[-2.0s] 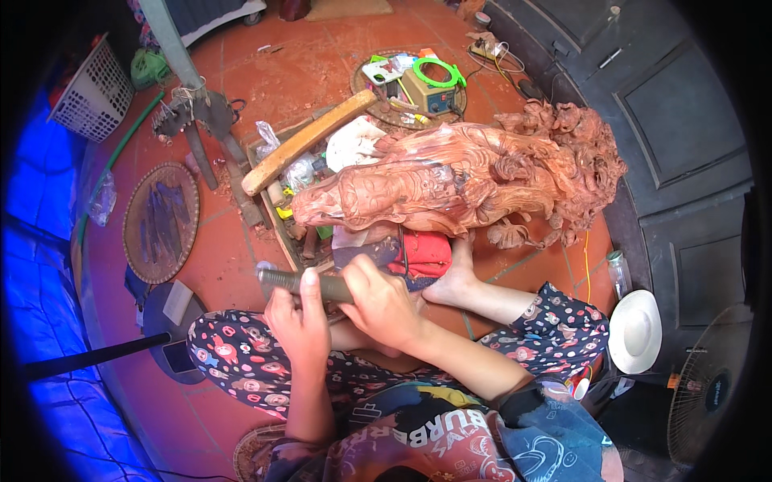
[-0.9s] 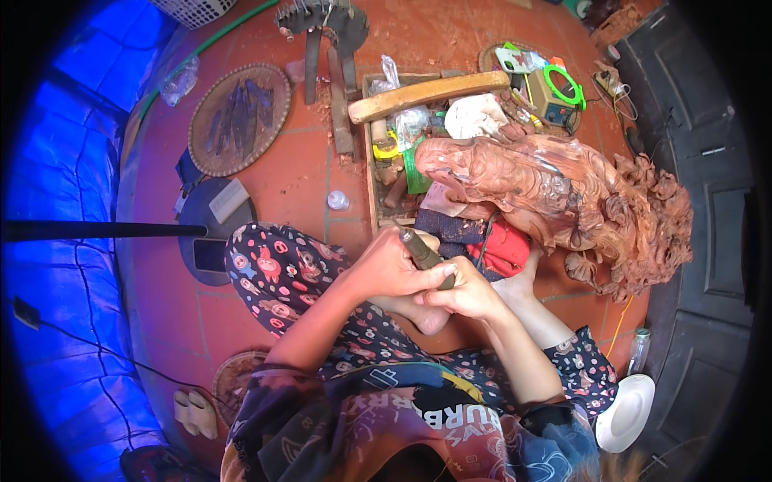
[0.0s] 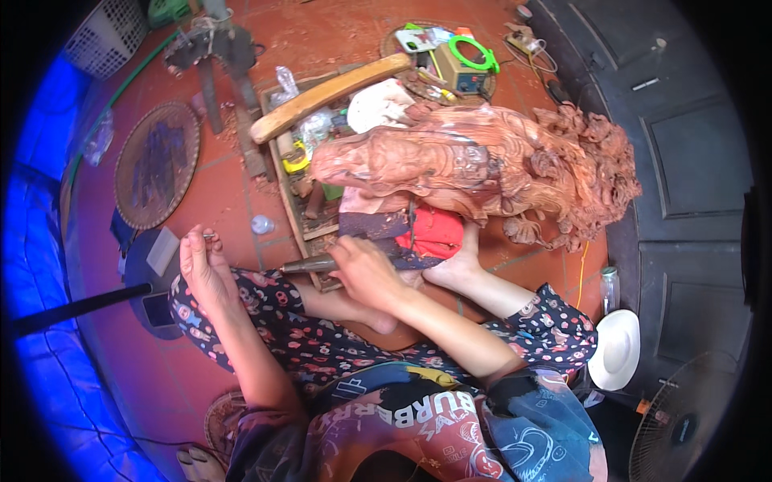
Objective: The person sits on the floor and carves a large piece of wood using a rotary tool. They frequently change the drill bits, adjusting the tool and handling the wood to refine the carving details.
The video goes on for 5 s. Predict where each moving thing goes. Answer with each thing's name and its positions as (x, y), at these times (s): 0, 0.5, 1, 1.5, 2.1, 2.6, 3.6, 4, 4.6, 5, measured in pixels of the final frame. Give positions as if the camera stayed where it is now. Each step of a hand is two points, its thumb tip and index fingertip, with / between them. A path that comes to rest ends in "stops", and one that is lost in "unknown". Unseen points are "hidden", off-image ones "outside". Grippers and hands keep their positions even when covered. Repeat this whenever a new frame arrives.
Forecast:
dark slim rotary handpiece: (316, 264) (331, 278) (343, 270) (343, 270) (343, 270) (343, 270) (343, 270) (343, 270) (343, 270) hidden
thin metal bit: (331, 249) (337, 253) (341, 259) (338, 264) (337, 263) (346, 269) hidden hidden (380, 273) (373, 269)
left hand: (190, 236)/(198, 227) (214, 226)/(218, 211) (294, 243)/(292, 242) (325, 261)/(320, 257) (329, 265)/(329, 260) (220, 191)/(215, 191) (240, 224)/(234, 213) (238, 222)/(230, 212) (301, 242)/(311, 237) (366, 280)/(370, 272)
right hand: (336, 273)/(334, 252) (347, 274)/(337, 260) (349, 267)/(340, 253) (347, 273)/(334, 268) (343, 275)/(333, 275) (352, 278)/(343, 278) (360, 296)/(352, 294) (359, 298)/(351, 296) (383, 287)/(370, 282) (381, 286)/(369, 285)

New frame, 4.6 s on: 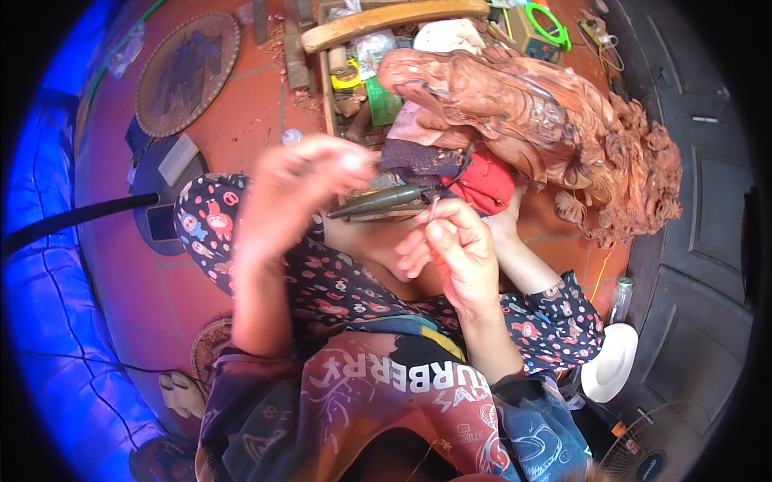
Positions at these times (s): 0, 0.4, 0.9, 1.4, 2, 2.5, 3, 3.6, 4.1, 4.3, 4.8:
dark slim rotary handpiece: (380, 201) hidden hidden hidden hidden hidden hidden (360, 205) (370, 210) (391, 234) (457, 197)
thin metal bit: (433, 208) (425, 203) (421, 207) (416, 199) (421, 200) (425, 201) (416, 214) (313, 156) (253, 153) (296, 155) (436, 115)
left hand: (350, 154)/(361, 152) (415, 214)/(420, 205) (411, 213)/(413, 207) (413, 208)/(412, 206) unknown

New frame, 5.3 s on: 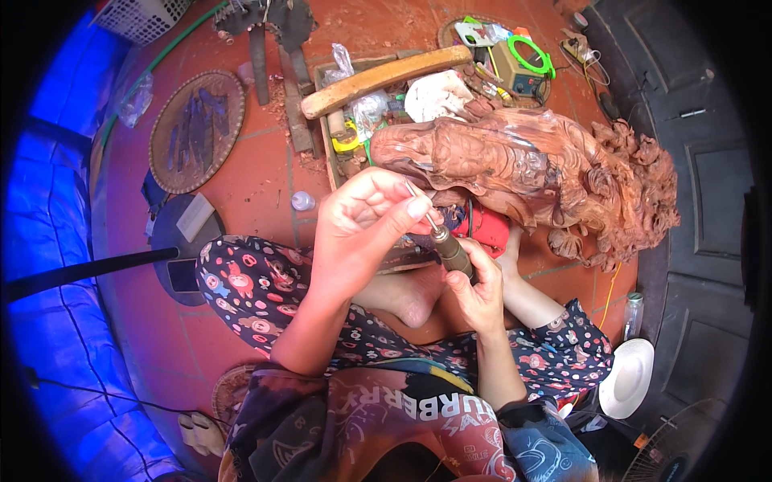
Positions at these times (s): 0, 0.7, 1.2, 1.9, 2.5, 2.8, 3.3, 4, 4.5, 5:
dark slim rotary handpiece: (452, 253) (446, 251) (450, 247) (454, 237) (433, 248) (430, 249) (441, 258) (455, 249) (437, 248) (381, 245)
thin metal bit: (421, 205) (426, 215) (429, 208) (436, 162) (427, 182) (423, 192) (415, 210) (440, 195) (413, 204) (241, 172)
left hand: (416, 197)/(409, 194) (428, 220)/(428, 209) (425, 213)/(424, 206) (438, 201)/(467, 179) (414, 185)/(437, 183) (408, 191)/(431, 198) (429, 222)/(452, 199) (451, 243)/(475, 215) (417, 213)/(412, 210) (227, 179)/(237, 165)
right hand: (439, 275)/(447, 248) (438, 271)/(446, 244) (440, 266)/(445, 245) (481, 245)/(433, 259) (444, 265)/(422, 270) (433, 271)/(417, 271) (452, 282)/(422, 280) (465, 282)/(433, 272) (428, 281)/(426, 255) (398, 259)/(400, 238)

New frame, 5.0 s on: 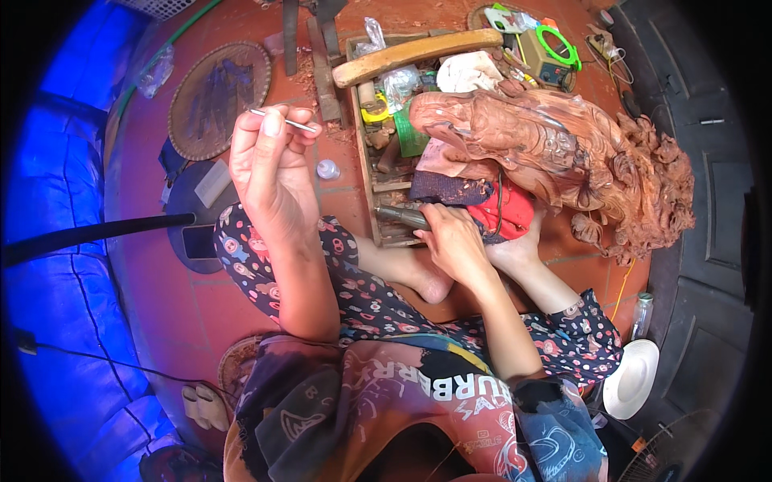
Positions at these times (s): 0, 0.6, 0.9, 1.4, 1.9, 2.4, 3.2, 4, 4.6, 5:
dark slim rotary handpiece: (408, 217) (385, 211) (395, 215) (413, 224) stops
thin metal bit: (283, 120) (302, 119) hidden hidden hidden hidden hidden hidden hidden (515, 359)
teal electric die grinder: hidden hidden hidden hidden hidden hidden outside (630, 374) (537, 319) (561, 315)
left hand: (268, 126)/(279, 114) (282, 129)/(284, 117) (270, 112)/(290, 100) (367, 72)/(373, 65) (329, 63)/(341, 53) (365, 87)/(368, 81) (349, 84)/(355, 80) (541, 373)/(535, 370) (529, 342)/(539, 342) (507, 359)/(506, 362)
right hand: (424, 232)/(428, 210) (407, 213)/(401, 198) (410, 238)/(410, 227) (557, 414)/(560, 411) (471, 444)/(472, 446) (448, 436)/(452, 437) (486, 478)/(500, 464) (574, 413)/(572, 418) (540, 356)/(557, 321) (522, 378)/(539, 313)

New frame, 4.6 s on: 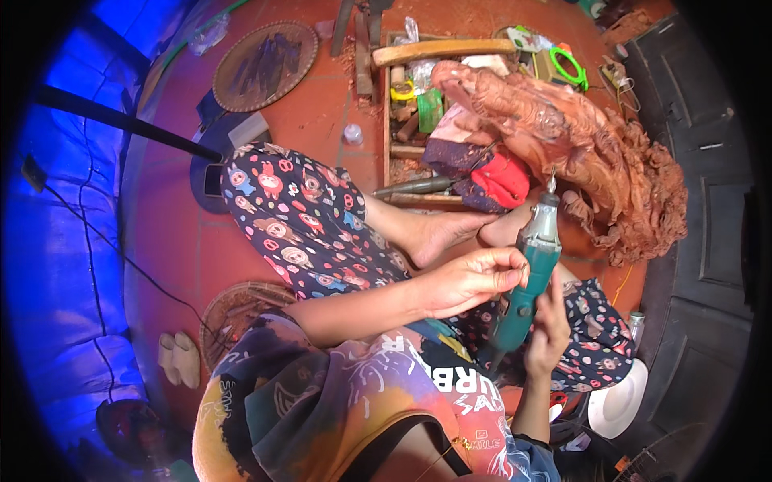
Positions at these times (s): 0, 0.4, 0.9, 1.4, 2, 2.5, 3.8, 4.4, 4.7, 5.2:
thin metal bit: hidden (507, 279) (347, 65) hidden hidden (286, 101) hidden hidden hidden hidden
teal electric die grinder: (528, 275) (551, 273) (510, 279) (488, 270) (474, 266) (472, 265) (461, 260) (466, 241) hidden hidden
left hand: (520, 275)/(530, 279) (499, 280)/(498, 287) (338, 73)/(337, 74) (308, 84)/(308, 84) (283, 107)/(270, 105) (320, 129)/(312, 129) outside (503, 52)/(507, 50) (498, 74)/(509, 79) (499, 59)/(508, 61)
right hand: (531, 314)/(548, 279) (512, 334)/(530, 276) (493, 328)/(482, 281) (479, 315)/(468, 274) (470, 310)/(458, 274) (469, 310)/(458, 274) (462, 304)/(456, 258) (512, 269)/(499, 232) (540, 253)/(525, 225) (543, 249)/(528, 224)

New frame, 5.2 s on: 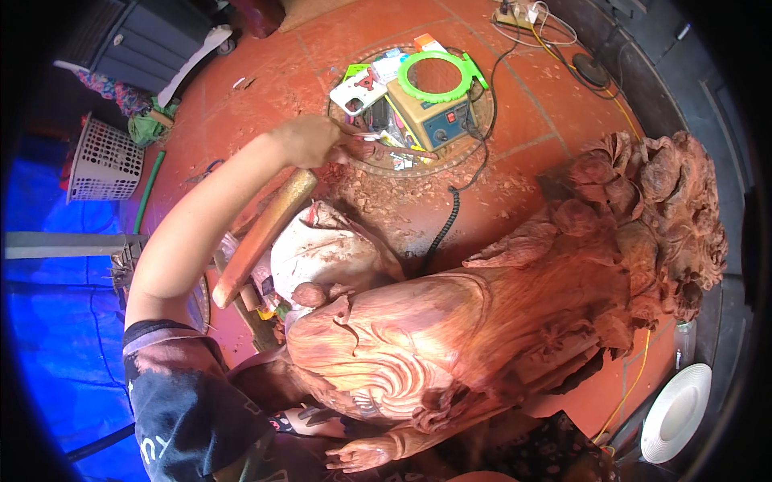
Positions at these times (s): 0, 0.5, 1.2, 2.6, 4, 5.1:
teal electric die grinder: hidden hidden hidden (368, 466) outside outside
small silver wrench: hidden hidden hidden (288, 79) outside hidden
phone in white case: (358, 92) (356, 90) (359, 73) (359, 73) (359, 73) hidden
left hand: (338, 162)/(354, 146) (337, 109)/(331, 113) (339, 113)/(342, 107) (266, 85)/(259, 77) outside outside
right hand: (470, 432)/(467, 375) (490, 423)/(489, 366) (485, 424)/(486, 368) (459, 455)/(456, 378) outside (531, 457)/(544, 454)

